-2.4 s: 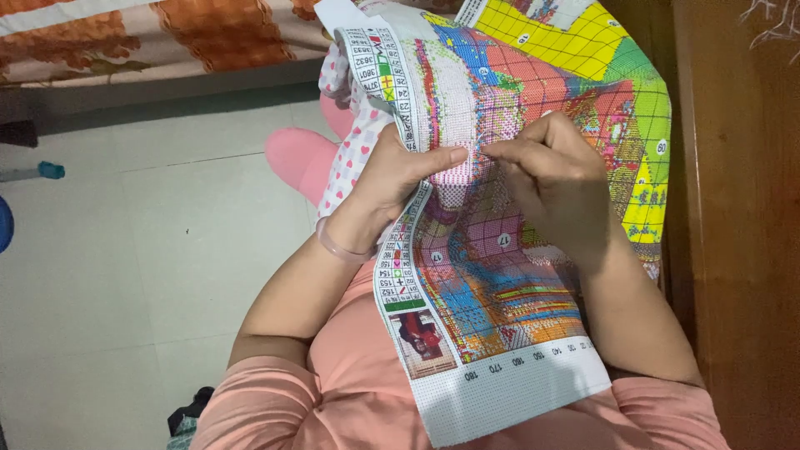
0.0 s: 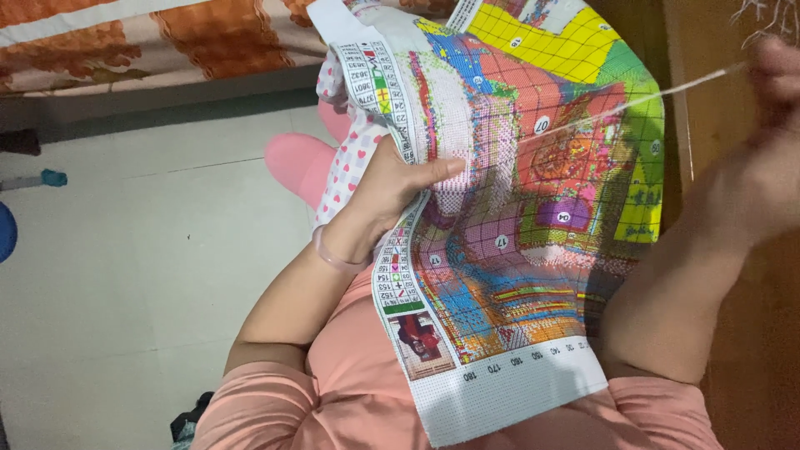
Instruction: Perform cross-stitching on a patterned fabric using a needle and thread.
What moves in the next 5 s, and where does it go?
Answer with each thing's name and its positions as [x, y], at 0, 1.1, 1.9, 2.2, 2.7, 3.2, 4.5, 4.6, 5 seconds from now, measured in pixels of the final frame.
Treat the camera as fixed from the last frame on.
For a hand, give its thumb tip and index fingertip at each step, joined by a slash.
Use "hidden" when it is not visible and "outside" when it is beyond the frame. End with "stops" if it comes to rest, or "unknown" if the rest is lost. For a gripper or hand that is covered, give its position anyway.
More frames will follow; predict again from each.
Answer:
needle with pale thread: [748, 65] [475, 159] [478, 160] [464, 158] [570, 156] [581, 276] [475, 162] stops
left hand: [466, 163]/[450, 116] [472, 155]/[461, 124] [475, 161]/[465, 128] [469, 159]/[460, 130] [463, 158]/[447, 120] [467, 154]/[458, 123] [473, 153]/[464, 120] [474, 153]/[464, 121] [476, 145]/[463, 118]
right hand: outside/[754, 76] [494, 157]/[490, 165] [490, 154]/[484, 156] [472, 158]/[469, 160] [641, 154]/[647, 160] [577, 204]/[559, 211] [495, 159]/[483, 162] [494, 159]/[483, 161] [483, 175]/[483, 162]

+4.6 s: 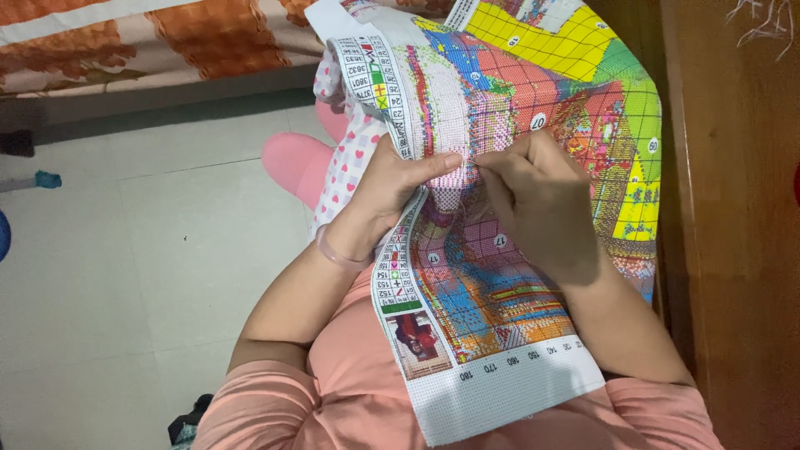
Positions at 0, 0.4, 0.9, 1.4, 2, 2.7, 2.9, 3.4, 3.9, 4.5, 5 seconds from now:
needle with pale thread: [471, 161] [473, 166] [465, 179] [466, 175] [471, 165] [495, 132] [502, 124] [750, 54] [626, 101] [473, 158] [470, 151]
left hand: [471, 153]/[460, 120] [472, 144]/[459, 117] [473, 147]/[456, 122] [472, 144]/[457, 122] [473, 154]/[462, 121] [463, 154]/[449, 107] [460, 156]/[442, 103] [456, 151]/[440, 109] [456, 150]/[443, 109] [455, 150]/[439, 100] [455, 151]/[439, 102]
right hand: [491, 158]/[479, 160] [480, 174]/[480, 161] [468, 185]/[474, 178] [469, 179]/[474, 176] [474, 171]/[479, 162] [507, 115]/[507, 122] [545, 84]/[548, 94] [794, 56]/[794, 25] unknown

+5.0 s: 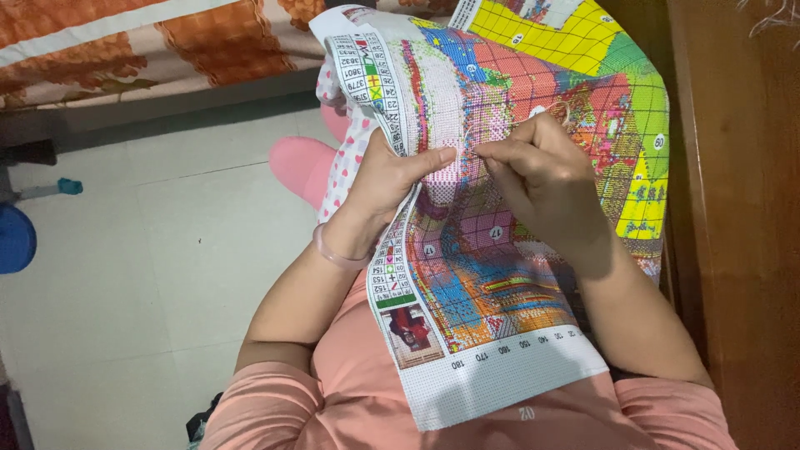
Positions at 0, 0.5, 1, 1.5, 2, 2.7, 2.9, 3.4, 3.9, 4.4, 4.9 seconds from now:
needle with pale thread: [471, 150] [474, 152] [476, 152] [477, 152] [476, 154] [470, 152] [466, 150] [520, 142] outside [471, 140] [466, 146]
left hand: [456, 150]/[440, 102] [461, 150]/[442, 105] [465, 147]/[454, 115] [466, 147]/[454, 115] [466, 148]/[454, 115] [464, 147]/[454, 116] [461, 148]/[450, 115] [456, 148]/[432, 103] [457, 148]/[439, 105] stops
right hand: [491, 156]/[480, 147] [488, 151]/[490, 145] [503, 141]/[484, 149] [503, 139]/[483, 148] [497, 142]/[482, 148] [479, 143]/[474, 143] [470, 149]/[468, 151] [575, 113]/[582, 109] outside [490, 146]/[484, 135] [493, 152]/[477, 142]

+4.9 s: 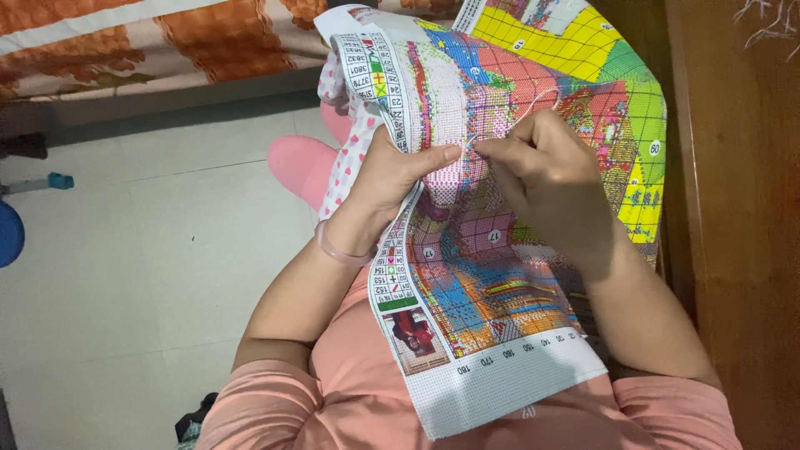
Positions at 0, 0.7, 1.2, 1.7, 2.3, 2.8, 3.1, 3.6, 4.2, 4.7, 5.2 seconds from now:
needle with pale thread: [471, 146] [475, 146] [477, 152] [475, 157] [454, 186] [635, 334] [565, 273] [469, 189] [478, 165] [482, 164] [485, 167]
left hand: [461, 150]/[444, 104] [462, 159]/[448, 109] [466, 162]/[459, 121] [464, 164]/[454, 121] [459, 150]/[447, 117] [454, 143]/[443, 110] [463, 147]/[454, 110] [466, 167]/[455, 121] [470, 166]/[457, 118] [472, 162]/[459, 119] [474, 161]/[462, 122]
right hand: [497, 153]/[482, 142] [486, 139]/[477, 142] [486, 140]/[477, 146] [485, 146]/[478, 148] [455, 175]/[447, 178] [661, 188]/[657, 180] outside [478, 186]/[475, 195] [501, 161]/[498, 173] [500, 155]/[490, 162] [507, 158]/[493, 163]

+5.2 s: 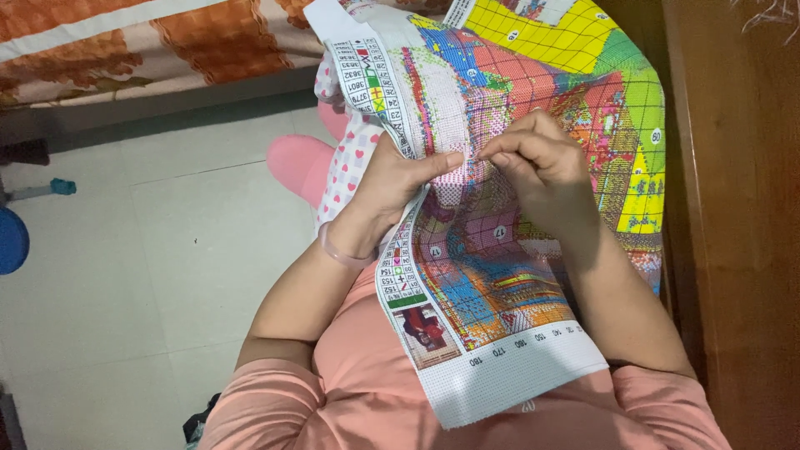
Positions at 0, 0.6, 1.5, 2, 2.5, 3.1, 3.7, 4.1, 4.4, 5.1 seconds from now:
colorful printed cross-stitch fabric: [502, 196] [508, 196] [508, 187] [514, 184] [504, 185] [523, 154] stops
needle with pale thread: [476, 157] [483, 153] [571, 155] [680, 188] [783, 219] outside outside outside outside [773, 135]
left hand: [464, 151]/[452, 112] [464, 148]/[452, 108] [461, 135]/[430, 102] [461, 140]/[449, 108] [448, 138]/[424, 97] [719, 170]/[788, 86] outside outside outside [446, 47]/[445, 37]
right hand: [498, 148]/[484, 153] [497, 146]/[487, 146] [603, 156]/[608, 167] unknown

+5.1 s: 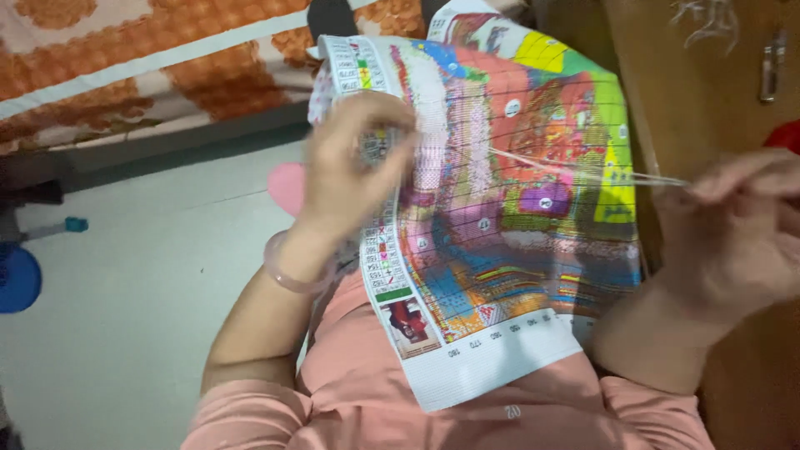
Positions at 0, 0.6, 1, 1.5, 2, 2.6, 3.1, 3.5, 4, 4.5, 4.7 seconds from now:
colorful printed cross-stitch fabric: [481, 188] [477, 193] [477, 199] [477, 196] [471, 198] [469, 190] stops
needle with pale thread: [681, 183] [490, 272] [455, 164] [452, 162] [473, 150] [477, 154] [472, 157] stops
left hand: [414, 131]/[412, 125] [435, 151]/[403, 112] [439, 157]/[424, 126] [445, 152]/[431, 122] [434, 141]/[421, 123] [430, 159]/[418, 135] [423, 152]/[408, 132] stops
right hand: [701, 176]/[749, 180] [509, 266]/[513, 301] [468, 161]/[459, 160] [467, 162]/[454, 156] [484, 143]/[477, 145] [492, 149]/[486, 151] [486, 153]/[481, 157] stops

